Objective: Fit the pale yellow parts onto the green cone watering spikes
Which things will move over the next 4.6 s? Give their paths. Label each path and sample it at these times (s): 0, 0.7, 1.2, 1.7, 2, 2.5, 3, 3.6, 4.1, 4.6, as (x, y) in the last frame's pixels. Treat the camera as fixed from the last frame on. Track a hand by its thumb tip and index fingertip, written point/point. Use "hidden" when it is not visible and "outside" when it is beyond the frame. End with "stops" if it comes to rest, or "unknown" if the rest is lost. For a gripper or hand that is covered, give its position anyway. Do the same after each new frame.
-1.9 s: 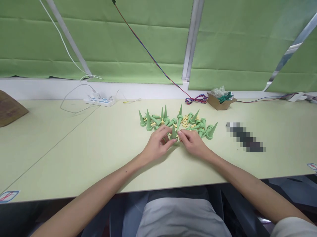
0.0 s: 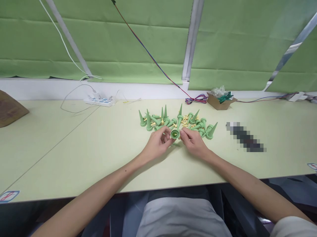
green cone watering spike: (175, 134) (173, 137) (174, 132) (175, 130) (175, 132) (177, 143) (176, 135) stops
left hand: (175, 139)/(171, 137) (174, 130)/(174, 140) (177, 140)/(172, 138) (174, 133)/(171, 137) (174, 128)/(173, 144) (177, 135)/(172, 144) (177, 139)/(175, 133) (174, 129)/(175, 143) (180, 142)/(174, 142) (176, 140)/(177, 136)

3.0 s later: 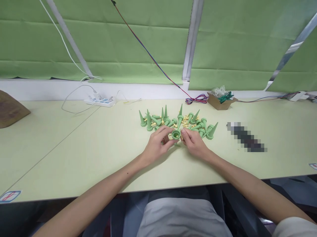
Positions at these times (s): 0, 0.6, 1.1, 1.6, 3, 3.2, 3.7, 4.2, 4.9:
left hand: (177, 139)/(176, 133) (174, 130)/(175, 143) (180, 142)/(174, 142) (176, 141)/(177, 136) (178, 139)/(175, 132) (175, 133)/(172, 135) (176, 133)/(174, 143) (178, 141)/(177, 139) (178, 133)/(174, 144)

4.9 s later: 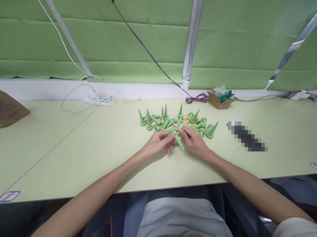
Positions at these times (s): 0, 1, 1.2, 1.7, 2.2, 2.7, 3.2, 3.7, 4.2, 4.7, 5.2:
green cone watering spike: (178, 140) (173, 134) (173, 136) (172, 140) (171, 140) (170, 142) (169, 142) (168, 143) (168, 144) (168, 144) (169, 138)
left hand: (178, 133)/(175, 143) (176, 134)/(173, 134) (176, 133)/(173, 133) (176, 134)/(175, 127) (176, 132)/(175, 127) (176, 133)/(176, 129) stops
right hand: (180, 131)/(185, 139) (178, 131)/(183, 140) (177, 132)/(182, 141) (175, 135)/(181, 143) (174, 136)/(180, 143) (175, 136)/(182, 144) (175, 135)/(183, 143) (175, 135)/(183, 144) (175, 137)/(182, 145) (175, 137)/(182, 145) (178, 133)/(184, 143)

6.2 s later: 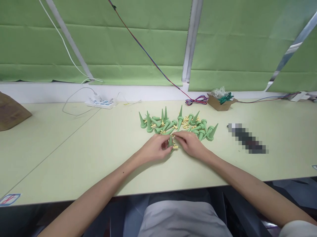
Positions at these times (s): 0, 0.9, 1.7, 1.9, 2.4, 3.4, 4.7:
small pale yellow valve: hidden hidden hidden hidden hidden (178, 133) (172, 139)
left hand: (171, 147)/(168, 150) (173, 134)/(169, 137) (164, 128)/(168, 134) (167, 132)/(169, 134) (166, 136)/(171, 139) (174, 141)/(172, 144) (172, 134)/(170, 139)
right hand: (177, 137)/(171, 137) (177, 141)/(170, 143) (178, 136)/(176, 138) (179, 134)/(176, 135) (176, 137)/(174, 138) (179, 133)/(177, 134) (175, 139)/(171, 139)

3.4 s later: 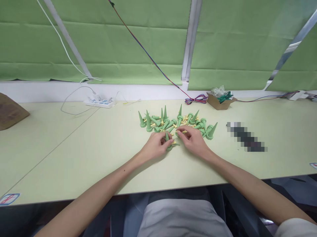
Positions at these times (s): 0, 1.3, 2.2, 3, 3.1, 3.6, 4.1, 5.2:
small pale yellow valve: (177, 132) (172, 138) stops
left hand: (174, 140)/(171, 143) (172, 133)/(170, 138) (172, 135)/(170, 140) (172, 134)/(169, 139) (172, 134)/(169, 140) (171, 133)/(168, 139) (172, 134)/(168, 140) (174, 139)/(171, 139)
right hand: (179, 132)/(177, 133) (174, 138)/(171, 138) (174, 138)/(176, 144) (174, 139)/(172, 139) (174, 139)/(173, 141) (174, 139)/(172, 137) (175, 136)/(176, 143) (175, 137)/(174, 140)

